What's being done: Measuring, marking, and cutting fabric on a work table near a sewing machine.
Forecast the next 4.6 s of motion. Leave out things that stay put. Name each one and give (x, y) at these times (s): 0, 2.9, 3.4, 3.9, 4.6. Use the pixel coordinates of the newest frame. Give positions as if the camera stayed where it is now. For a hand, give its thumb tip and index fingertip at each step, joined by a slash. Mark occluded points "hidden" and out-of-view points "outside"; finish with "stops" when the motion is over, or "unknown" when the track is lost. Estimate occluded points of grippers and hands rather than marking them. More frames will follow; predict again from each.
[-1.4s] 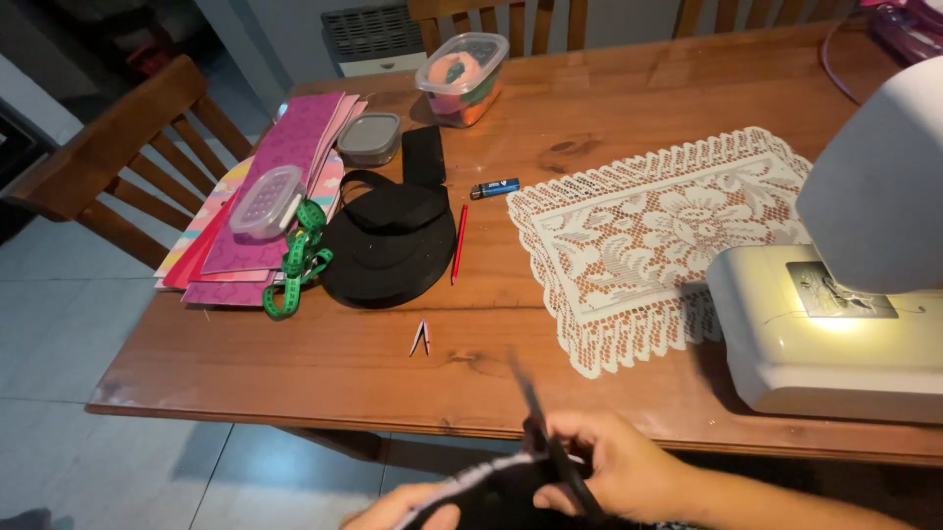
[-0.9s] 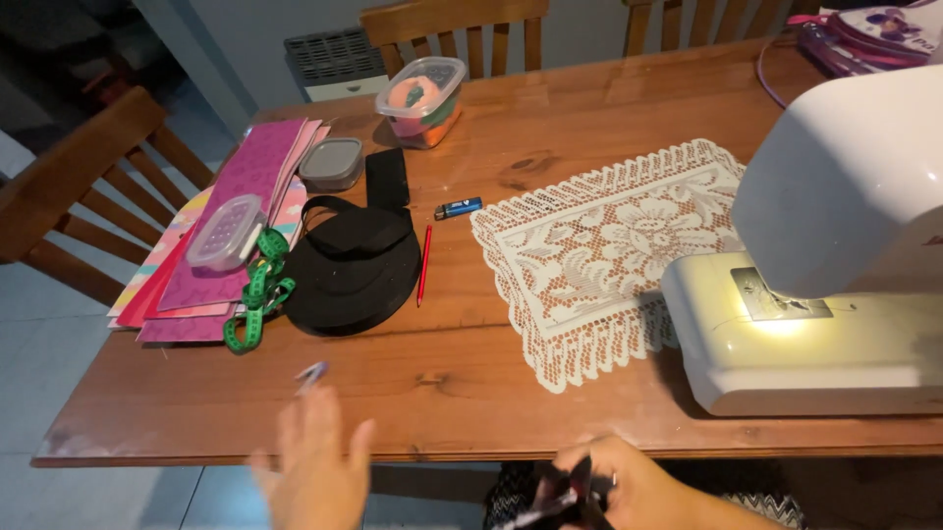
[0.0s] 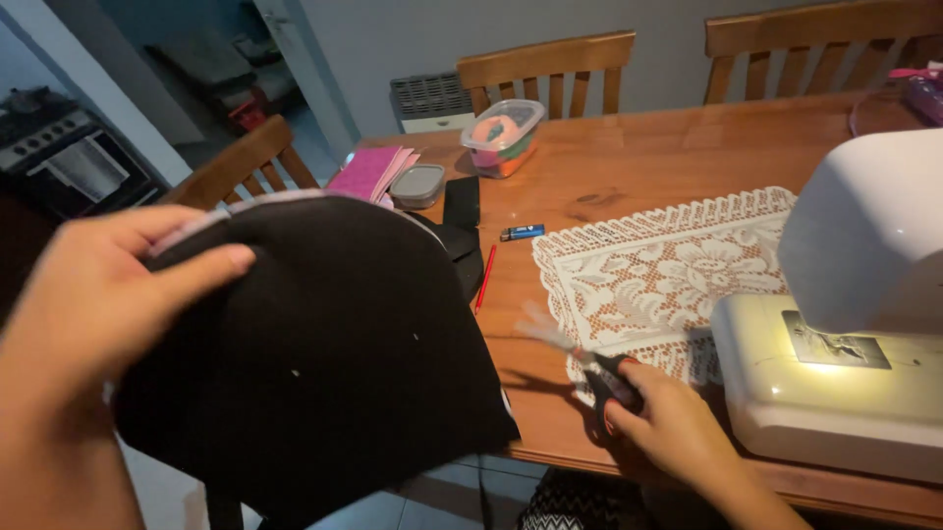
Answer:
red and black scissors: (592, 365) (583, 326) (602, 315) stops
black and purple backpack panel: (309, 353) (719, 163) stops
white sewing machine: (855, 302) (855, 302) (855, 302) outside outside
left hand: (245, 259)/(243, 241) (587, 342)/(594, 347) (735, 355)/(728, 323) (762, 364)/(761, 318) (738, 315)/(699, 290)
right hand: (610, 411)/(617, 395) (632, 363)/(615, 358) unknown

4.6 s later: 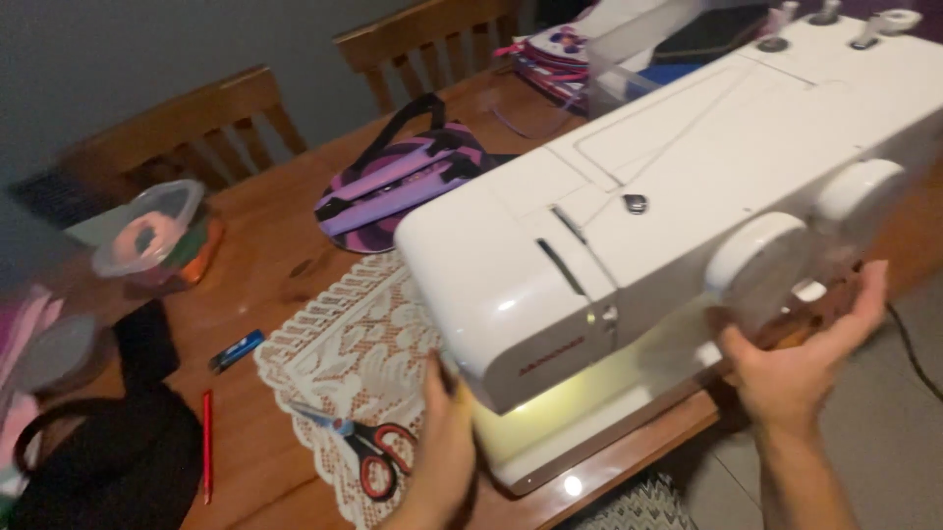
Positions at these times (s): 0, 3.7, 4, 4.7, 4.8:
red and black scissors: (357, 437) (357, 437) (357, 437) (315, 376) (335, 370)
white sewing machine: (663, 250) (431, 393) stops
pink star-patterned fabric strip: (12, 336) (62, 505) outside outside outside
left hand: (458, 370)/(427, 343) outside outside outside outside
right hand: (726, 318)/(882, 275) outside/(303, 379) (360, 489)/(365, 493) (345, 418)/(335, 384) (370, 507)/(351, 451)

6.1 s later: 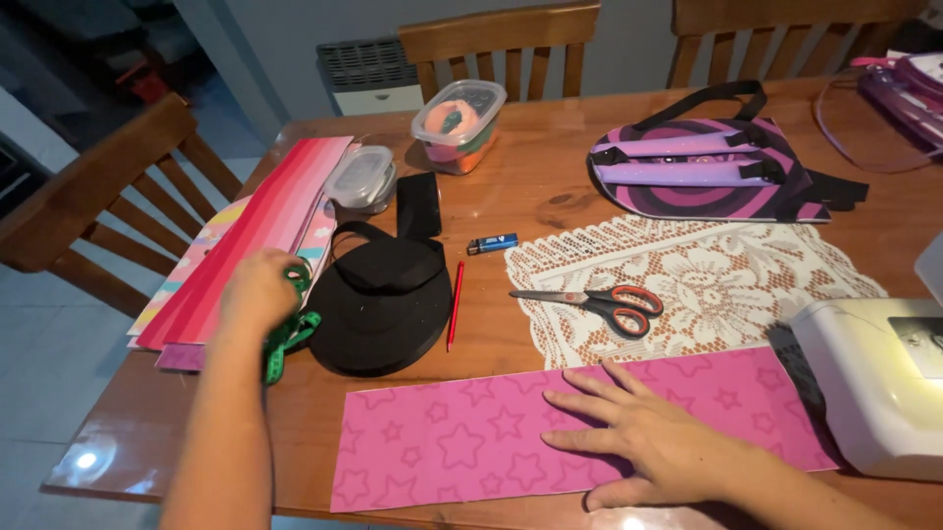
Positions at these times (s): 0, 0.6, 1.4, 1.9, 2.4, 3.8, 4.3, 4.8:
green measuring tape: (290, 321) (283, 317) (257, 278) (275, 297) (364, 296) (302, 394) (282, 411) (280, 411)
left hand: (280, 289)/(300, 267) (249, 331)/(246, 319) (229, 265)/(224, 266) (228, 259)/(225, 245) (385, 315)/(398, 312) outside/(490, 513) (374, 477)/(369, 474) (376, 499)/(372, 496)
right hand: (586, 510)/(545, 444) (585, 504)/(543, 430) (584, 499)/(546, 424) (586, 498)/(547, 424) (589, 444)/(559, 385) (463, 501)/(468, 504) (377, 385)/(386, 386) (375, 387)/(388, 385)

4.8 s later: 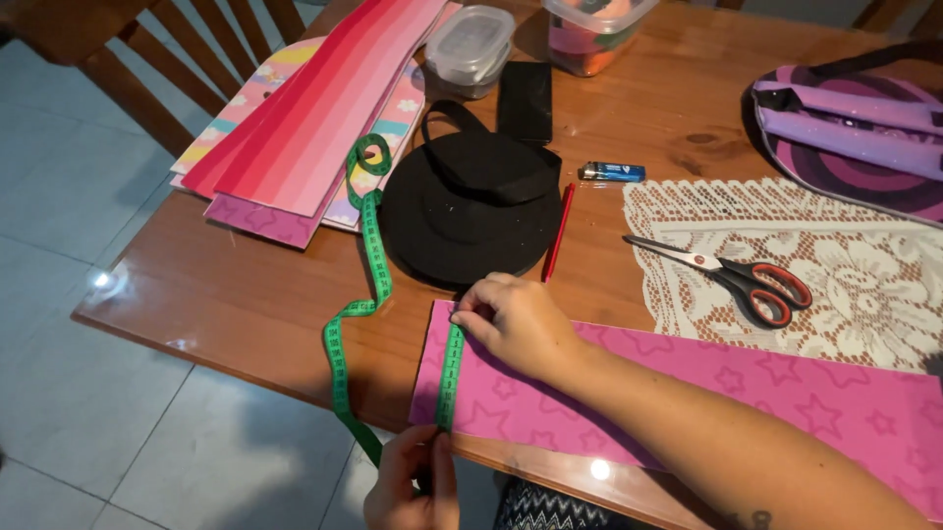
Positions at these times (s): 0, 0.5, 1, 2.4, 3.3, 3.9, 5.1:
red pencil: (558, 231) (558, 231) (558, 231) (558, 231) (581, 222) (519, 317) (510, 339)
left hand: (442, 438)/(437, 434) (437, 445)/(435, 439) (435, 446)/(445, 438) (438, 423)/(465, 417) (454, 421)/(464, 349) (458, 414)/(464, 344) (460, 416)/(463, 352)
right hand: (456, 316)/(470, 316) (457, 320)/(471, 319) (458, 324)/(469, 304) (464, 321)/(472, 316) (595, 250)/(615, 273) (489, 352)/(474, 353) (483, 359)/(480, 366)

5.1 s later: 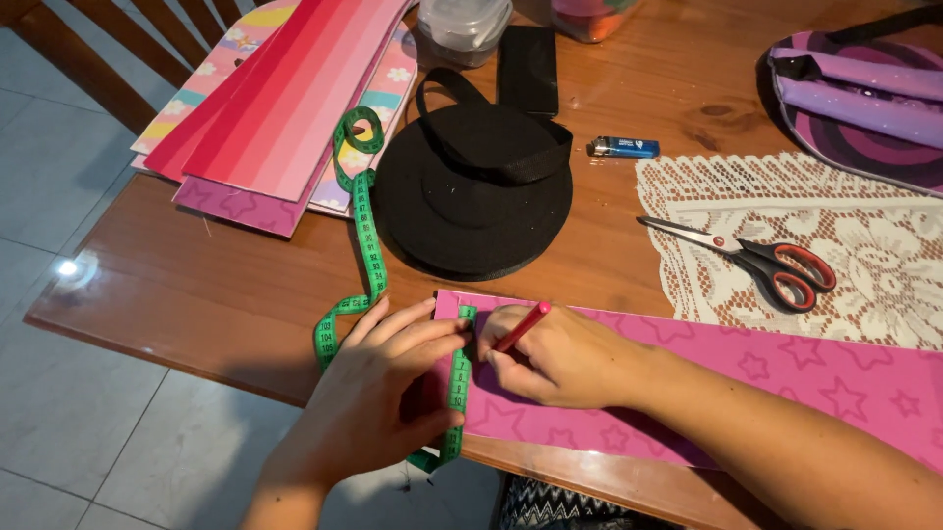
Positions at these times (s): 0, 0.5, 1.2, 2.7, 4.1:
pink star-patterned fabric strip: (700, 375) (700, 375) (700, 375) (727, 389) (730, 390)
green measuring tape: (351, 306) (348, 306) (338, 308) (365, 309) (413, 319)
red pencil: (519, 330) (541, 292) (491, 310) (649, 398) (681, 373)
left hand: (468, 417)/(469, 346) (470, 420)/(470, 342) (460, 429)/(428, 284) (482, 436)/(522, 343) (616, 448)/(636, 359)
right hand: (492, 354)/(489, 361) (499, 332)/(488, 336) (453, 348)/(450, 353) (618, 410)/(596, 367) (639, 381)/(653, 352)

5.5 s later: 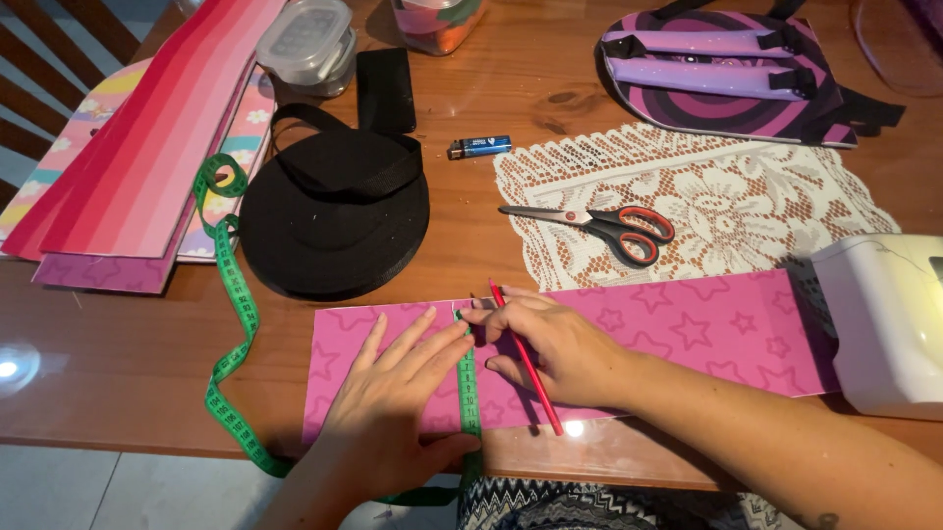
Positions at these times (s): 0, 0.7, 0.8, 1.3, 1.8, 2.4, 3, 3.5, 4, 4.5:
green measuring tape: (228, 361) (227, 359) (227, 360) (228, 355) (230, 355) (236, 351) (234, 351) (237, 351) (256, 345) (322, 315)
red pencil: (526, 358) (536, 330) (556, 329) (544, 325) (528, 325) (552, 322) (516, 314) (557, 282) (644, 365) (660, 353)
left hand: (477, 445)/(471, 341) (476, 448)/(472, 341) (475, 449)/(470, 339) (474, 453)/(469, 337) (472, 455)/(469, 337) (476, 453)/(472, 339) (473, 451)/(467, 336) (474, 453)/(471, 338) (505, 435)/(505, 328) (628, 417)/(603, 315)
right hand: (492, 363)/(494, 342) (508, 338)/(479, 312) (507, 339)/(482, 330) (502, 353)/(490, 351) (490, 354)/(481, 354) (521, 352)/(510, 350) (479, 343)/(477, 347) (517, 314)/(504, 323) (619, 380)/(606, 345) (630, 381)/(630, 338)

